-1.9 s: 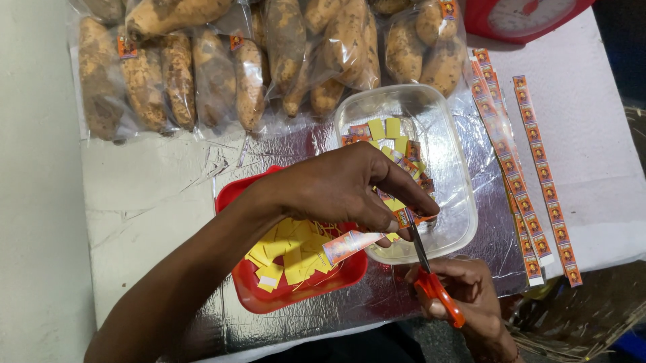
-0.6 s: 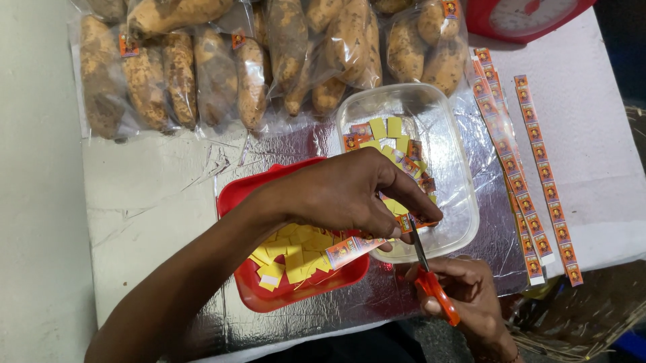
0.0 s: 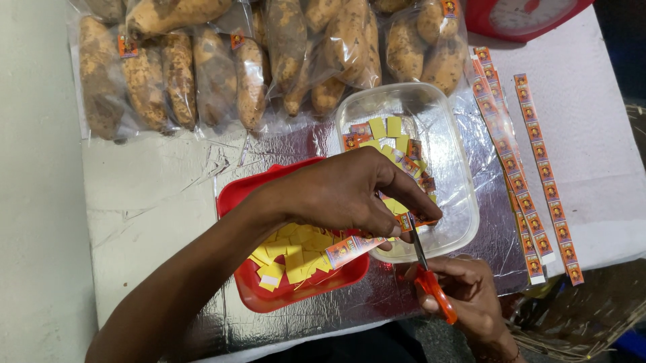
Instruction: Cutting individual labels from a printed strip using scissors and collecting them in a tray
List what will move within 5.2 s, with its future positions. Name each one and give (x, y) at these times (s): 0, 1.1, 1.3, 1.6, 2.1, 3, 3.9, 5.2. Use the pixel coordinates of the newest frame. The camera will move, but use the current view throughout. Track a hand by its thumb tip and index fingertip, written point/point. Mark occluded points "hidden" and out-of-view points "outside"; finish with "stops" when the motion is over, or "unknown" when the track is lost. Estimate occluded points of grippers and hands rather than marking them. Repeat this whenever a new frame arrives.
red-handled scissors: (425, 274) (427, 275) (427, 276) (425, 274) (452, 277) (425, 283) (377, 295) (377, 297)
short orange printed label strip: (370, 242) (374, 244) (374, 247) (374, 246) (370, 243) (319, 245) (299, 246) (298, 251)
left hand: (402, 236)/(438, 219) (400, 236)/(440, 224) (401, 241)/(439, 227) (396, 239)/(441, 225) (391, 231)/(435, 206) (342, 255)/(350, 223) (315, 252)/(328, 196) (314, 256)/(330, 200)
right hand: (422, 301)/(407, 274) (427, 303)/(412, 274) (427, 304)/(409, 275) (423, 301)/(408, 274) (454, 310)/(432, 274) (411, 310)/(408, 279) (372, 325)/(364, 289) (373, 327)/(371, 288)

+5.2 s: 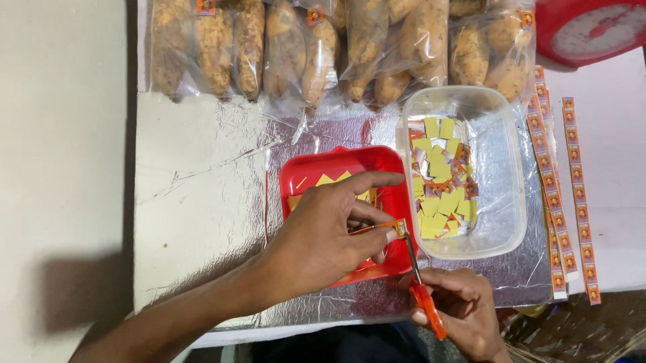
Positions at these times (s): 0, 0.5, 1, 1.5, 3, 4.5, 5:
red-handled scissors: (420, 287) (419, 286) (418, 286) (417, 290) (416, 289) (419, 287) (460, 291)
short orange printed label strip: (371, 229) (371, 228) (379, 232) (377, 234) (381, 241) (380, 239) (371, 218)
left hand: (392, 234)/(407, 184) (392, 232)/(404, 184) (393, 237)/(395, 231) (391, 240)/(386, 251) (393, 250)/(391, 257) (390, 243)/(386, 252) (398, 203)/(390, 186)
right hand: (414, 316)/(414, 278) (409, 312)/(402, 279) (410, 313)/(405, 277) (408, 315)/(402, 283) (407, 314)/(400, 282) (413, 311)/(405, 282) (457, 320)/(442, 295)

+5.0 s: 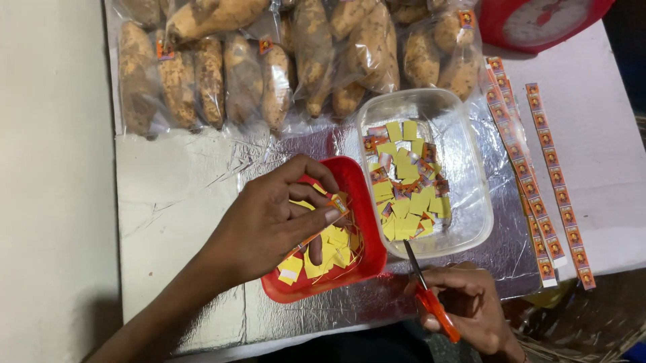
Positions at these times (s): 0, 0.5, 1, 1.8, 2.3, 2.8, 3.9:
red-handled scissors: (424, 290) (458, 285) (464, 279) (452, 272) stops
short orange printed label strip: (315, 230) (384, 208) (442, 213) (424, 217) (426, 220) stops
left hand: (338, 214)/(332, 198) (392, 214)/(412, 200) (460, 217)/(485, 200) (430, 216)/(469, 203) (432, 219)/(472, 205) (434, 221)/(472, 204) (437, 230)/(474, 209)
right hand: (420, 320)/(409, 297) (447, 310)/(440, 285) (465, 308)/(444, 279) (449, 299)/(433, 270) stops

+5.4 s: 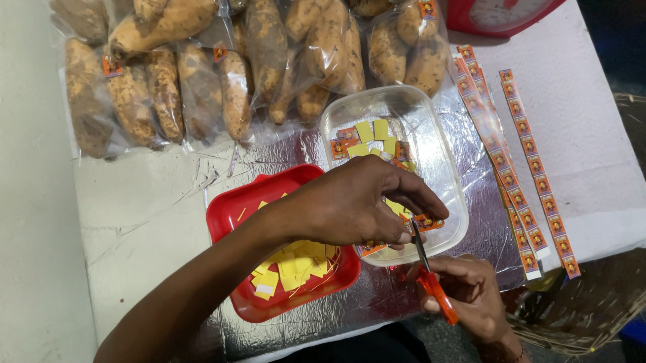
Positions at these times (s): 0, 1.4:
right hand: (422, 300)/(408, 274) (437, 312)/(427, 272)

